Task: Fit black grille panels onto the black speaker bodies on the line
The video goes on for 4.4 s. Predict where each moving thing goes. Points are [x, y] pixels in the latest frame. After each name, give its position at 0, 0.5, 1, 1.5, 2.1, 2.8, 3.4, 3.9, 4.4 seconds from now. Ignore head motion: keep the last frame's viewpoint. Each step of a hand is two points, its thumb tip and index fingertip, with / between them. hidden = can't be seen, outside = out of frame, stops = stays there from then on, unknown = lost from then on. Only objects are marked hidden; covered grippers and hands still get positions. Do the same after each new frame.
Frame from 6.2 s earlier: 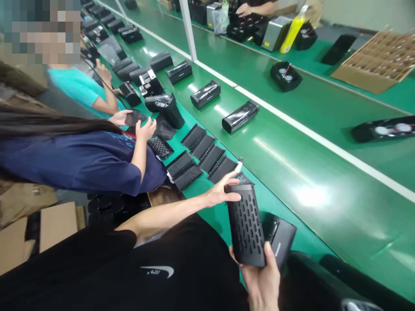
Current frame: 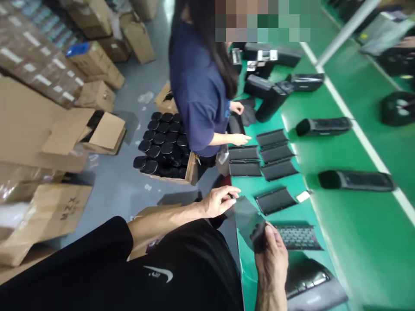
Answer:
black mesh cloth sheet: [249, 221] [268, 230] [313, 233] [294, 231] [297, 235] outside [304, 244] [298, 244] [300, 245]
black perforated grille panel: [296, 237] [296, 237] [296, 237] [305, 236] [304, 237] [303, 216] [304, 245] [297, 244] [298, 245]
left hand: [234, 202]/[238, 192] [255, 207]/[265, 196] [333, 233]/[358, 244] [316, 228]/[323, 234] [325, 217]/[312, 220] [313, 206]/[304, 207] [311, 213]/[308, 217] [319, 224]/[308, 220] [308, 221]/[311, 222]
right hand: [273, 230]/[268, 228] [290, 248]/[284, 245] [309, 236]/[301, 234] [290, 240]/[280, 247] [312, 259]/[305, 266] [367, 300]/[355, 310] [337, 284]/[323, 287] [312, 268]/[302, 275] [311, 270]/[300, 273]

